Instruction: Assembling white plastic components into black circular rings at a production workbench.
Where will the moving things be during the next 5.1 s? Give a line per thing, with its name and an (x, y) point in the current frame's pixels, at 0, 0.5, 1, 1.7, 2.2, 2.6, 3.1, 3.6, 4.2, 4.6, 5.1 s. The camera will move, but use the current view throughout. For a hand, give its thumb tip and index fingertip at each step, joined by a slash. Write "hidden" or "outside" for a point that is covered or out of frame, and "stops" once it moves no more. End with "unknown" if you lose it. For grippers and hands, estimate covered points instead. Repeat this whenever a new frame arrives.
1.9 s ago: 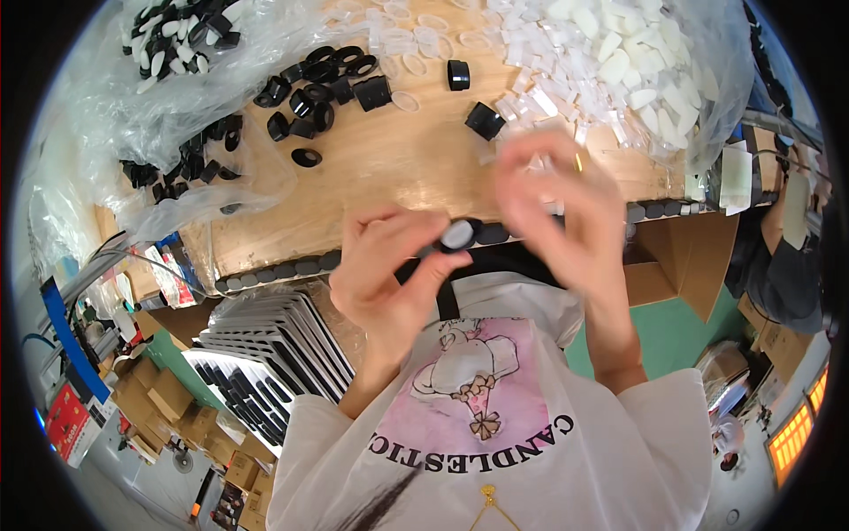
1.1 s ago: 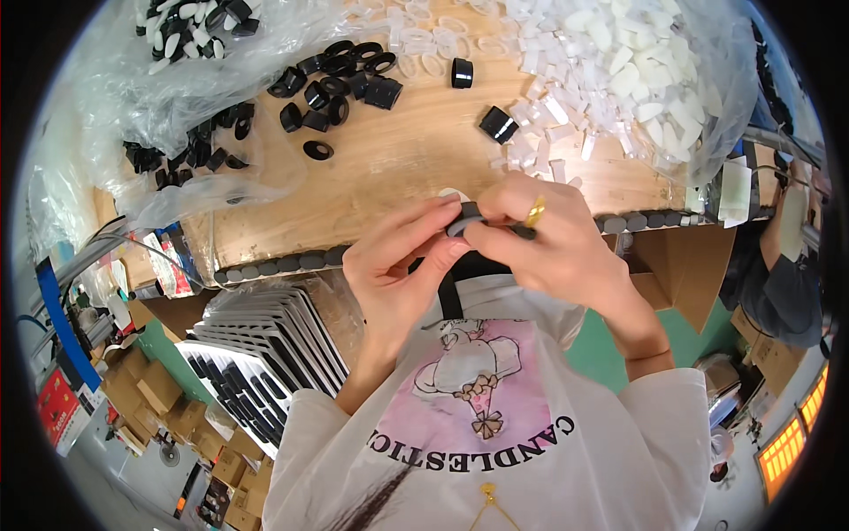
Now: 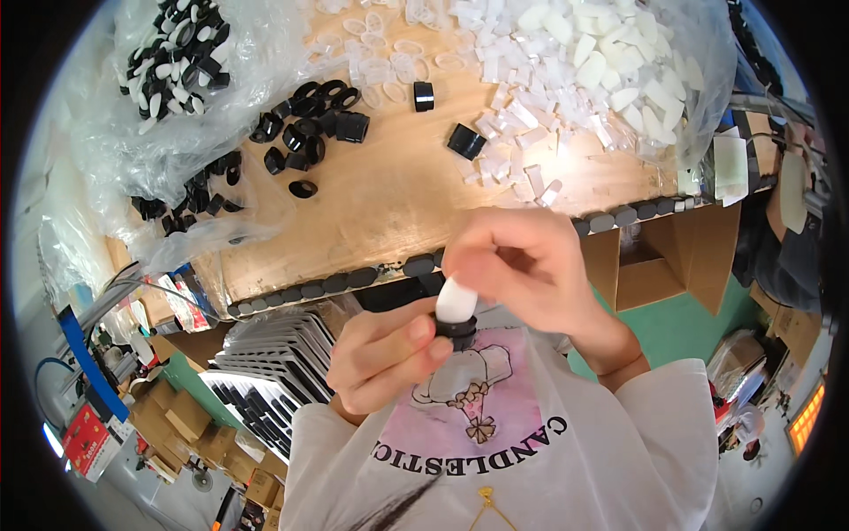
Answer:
black oval ring: (455, 329) (163, 124) hidden hidden hidden hidden hidden hidden hidden hidden hidden
white tapered tip: (456, 300) (168, 94) hidden hidden hidden hidden hidden hidden hidden hidden hidden
white tapered tip: hidden hidden hidden (578, 195) (517, 252) (510, 248) (532, 210) (495, 235) (468, 252) stops
black oval ring: hidden hidden hidden hidden hidden hidden hidden (411, 215) (443, 240) (449, 246) (452, 245)
black oval ring: (423, 96) (423, 96) (425, 95) (481, 136) stops
left hand: (442, 326)/(430, 341) (186, 148)/(159, 133) (399, 89)/(395, 58) (501, 210)/(519, 185) (492, 250)/(511, 231) (493, 249)/(502, 207) (378, 185)/(350, 156) (380, 216)/(396, 196) (409, 247)/(433, 216) (422, 262)/(432, 226) (429, 260)/(437, 229)
right hand: (454, 288)/(461, 270) (525, 172)/(536, 138) (623, 137)/(631, 120) (567, 204)/(587, 172) (530, 267)/(541, 258) (533, 267)/(543, 253) (544, 225)/(553, 201) (510, 250)/(522, 228) (489, 260)/(505, 251) (494, 260)/(500, 254) (487, 257)/(495, 247)

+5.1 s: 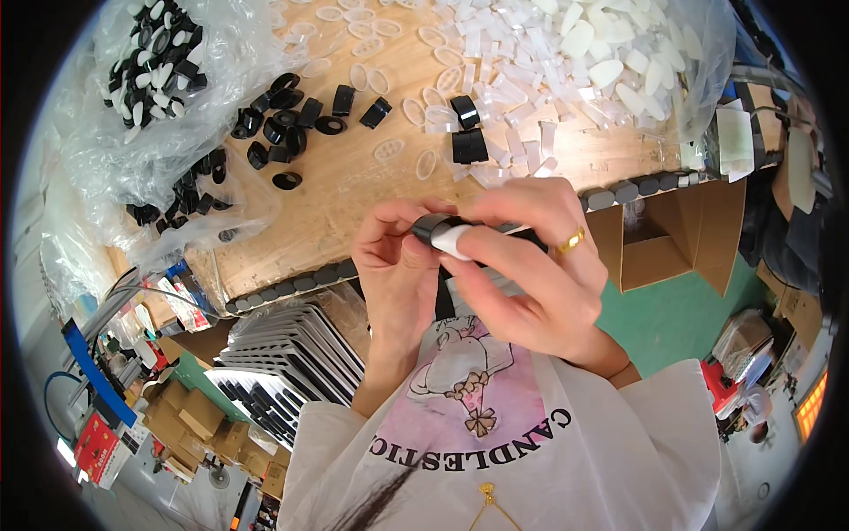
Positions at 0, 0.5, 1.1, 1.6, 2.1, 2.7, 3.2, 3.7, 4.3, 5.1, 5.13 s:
white tapered tip: (450, 240) (469, 240) (462, 265) (467, 260) (447, 240) (477, 275) hidden hidden hidden (429, 261) (431, 263)
black oval ring: (434, 230) (455, 240) (458, 261) (464, 258) (448, 241) (478, 277) (470, 295) (447, 287) (422, 254) (433, 307) (435, 309)
translucent plastic insert: hidden hidden hidden hidden hidden (535, 285) (478, 284) hidden hidden hidden hidden
left hand: (409, 248)/(418, 214) (424, 237)/(422, 222) (432, 235)/(421, 238) (437, 231)/(428, 231) (456, 263)/(435, 226) (485, 298)/(455, 264) (483, 310)/(456, 271) (464, 314)/(438, 277) (422, 269)/(400, 234) (414, 292)/(415, 308) (419, 297)/(417, 313)
right hand: (472, 241)/(476, 230) (475, 266)/(549, 208) (472, 293)/(525, 268) (478, 287)/(526, 269) (506, 223)/(503, 189) (549, 274)/(559, 278) (497, 295)/(481, 297) (482, 299)/(465, 269) (466, 256)/(445, 241) (453, 312)/(457, 283) (453, 312)/(457, 284)

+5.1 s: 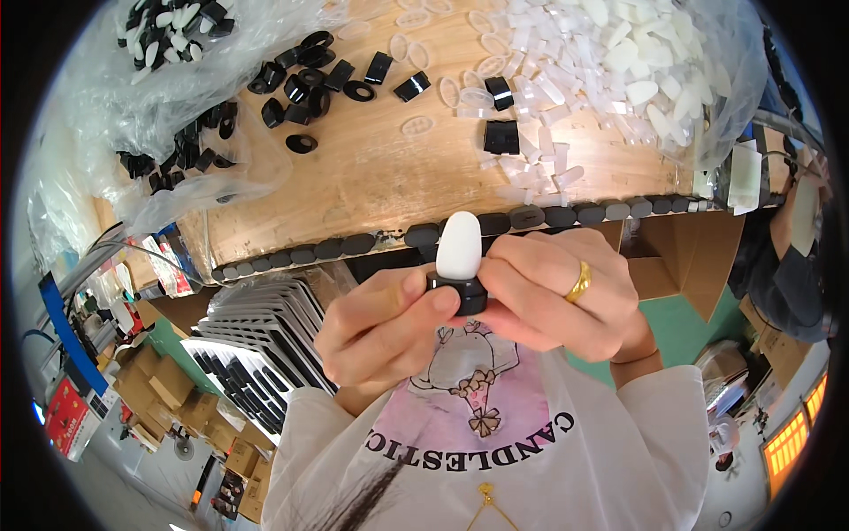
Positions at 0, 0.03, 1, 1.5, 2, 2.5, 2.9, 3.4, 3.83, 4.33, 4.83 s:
black oval ring: (413, 86) (413, 86) (403, 82) (449, 155) (483, 231) (439, 238) hidden hidden hidden hidden (429, 242)
white tapered tip: hidden hidden hidden (631, 103) (533, 243) (523, 246) (524, 214) (516, 217) (510, 227) (501, 240) (502, 260)
left hand: (433, 277)/(439, 294) (438, 283)/(440, 299) (402, 99)/(400, 69) (434, 160)/(446, 127) (510, 264)/(534, 212) (515, 264)/(516, 213) (504, 246)/(501, 226) (514, 238)/(514, 185) (500, 237)/(518, 201) (497, 264)/(513, 214) (497, 283)/(522, 206)
right hand: (477, 302)/(492, 271) (478, 302)/(492, 273) (643, 107)/(642, 77) (632, 118)/(644, 83) (528, 244)/(558, 201) (537, 256)/(547, 249) (535, 242)/(539, 232) (539, 229)/(542, 222) (530, 229)/(533, 225) (543, 263)/(531, 243) (521, 286)/(520, 253)

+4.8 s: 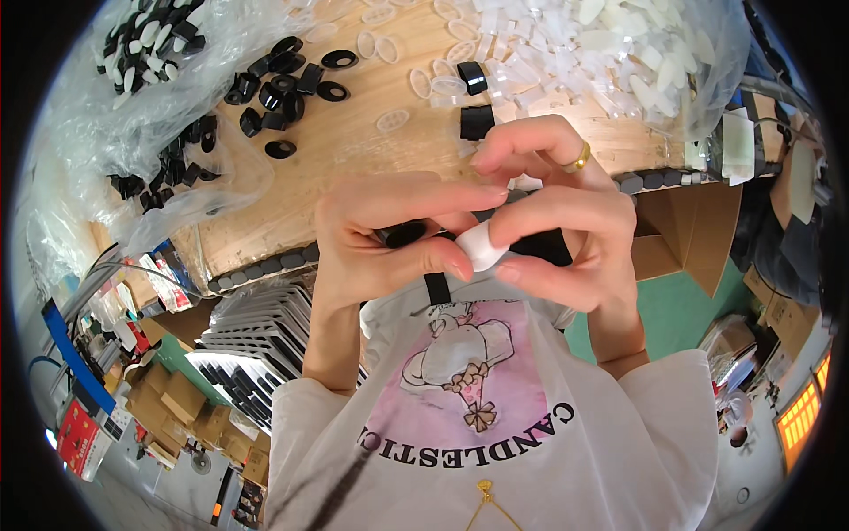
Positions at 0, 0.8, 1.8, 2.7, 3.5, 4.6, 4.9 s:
black oval ring: (402, 234) (429, 250) (468, 189) (458, 230) (470, 238) (478, 246) (483, 258)
white tapered tip: (480, 247) (454, 255) (497, 175) (471, 233) (471, 238) (476, 245) (480, 257)
translucent plastic insert: hidden hidden hidden hidden hidden (564, 216) (501, 257)
left hand: (478, 271)/(495, 189) (405, 302)/(411, 228) (446, 220)/(425, 198) (432, 217)/(424, 211) (431, 225)/(425, 218) (494, 278)/(464, 233) (493, 287)/(465, 243)
right hand: (503, 272)/(499, 238) (485, 252)/(496, 248) (472, 216)/(492, 173) (464, 258)/(540, 179) (470, 260)/(541, 198) (564, 199)/(574, 192) (497, 265)/(516, 263)

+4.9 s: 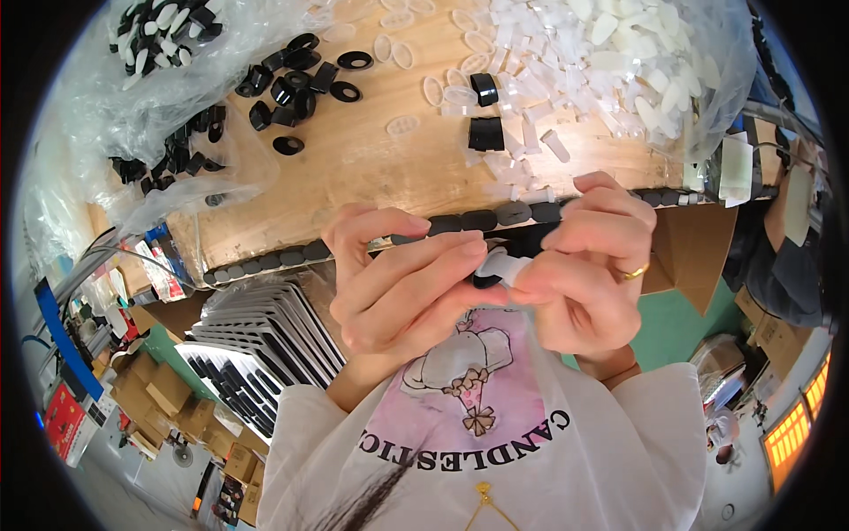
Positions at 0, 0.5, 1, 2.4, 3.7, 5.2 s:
black oval ring: (488, 267) (478, 268) (411, 239) (479, 232) hidden hidden
white tapered tip: (486, 265) (477, 269) (409, 239) (464, 197) hidden hidden
translucent plastic insert: (507, 267) (480, 269) (409, 239) hidden hidden hidden
left hand: (495, 296)/(473, 252) (486, 300)/(466, 258) (411, 253)/(391, 222) (451, 243)/(463, 223) (215, 31)/(164, 6) (414, 203)/(414, 183)
right hand: (502, 274)/(521, 274) (500, 287)/(495, 265) (424, 140)/(402, 120) (483, 263)/(490, 217) (602, 152)/(603, 136) (499, 253)/(509, 234)

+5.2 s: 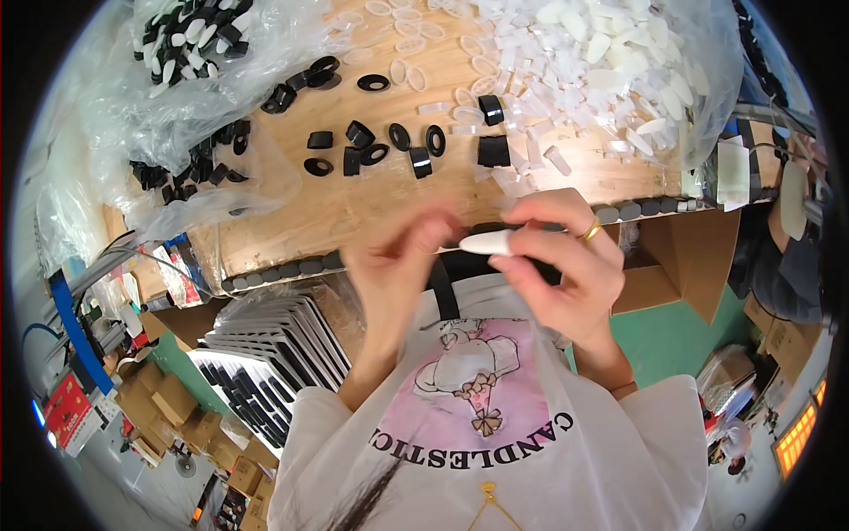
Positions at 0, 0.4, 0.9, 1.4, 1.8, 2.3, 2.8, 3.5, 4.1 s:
white tapered tip: (487, 243) (518, 213) (502, 206) (470, 242) (471, 228) (496, 189) (487, 255) (494, 267) (466, 244)
black oval ring: (318, 166) (347, 182) (431, 212) (462, 234) (457, 233) (475, 206) (484, 249) (496, 262) (472, 242)
left hand: (425, 214)/(426, 196) (341, 185)/(332, 163) (444, 221)/(421, 179) (465, 240)/(412, 168) (467, 244)/(421, 170) (472, 221)/(458, 214) (471, 238)/(468, 231) (462, 245)/(460, 234) (462, 258)/(450, 227)
right hand: (504, 257)/(512, 237) (529, 220)/(533, 206) (518, 213)/(520, 195) (483, 253)/(491, 239) (481, 249)/(486, 227) (491, 214)/(500, 179) (476, 276)/(545, 210) (495, 293)/(555, 237) (553, 180)/(549, 161)

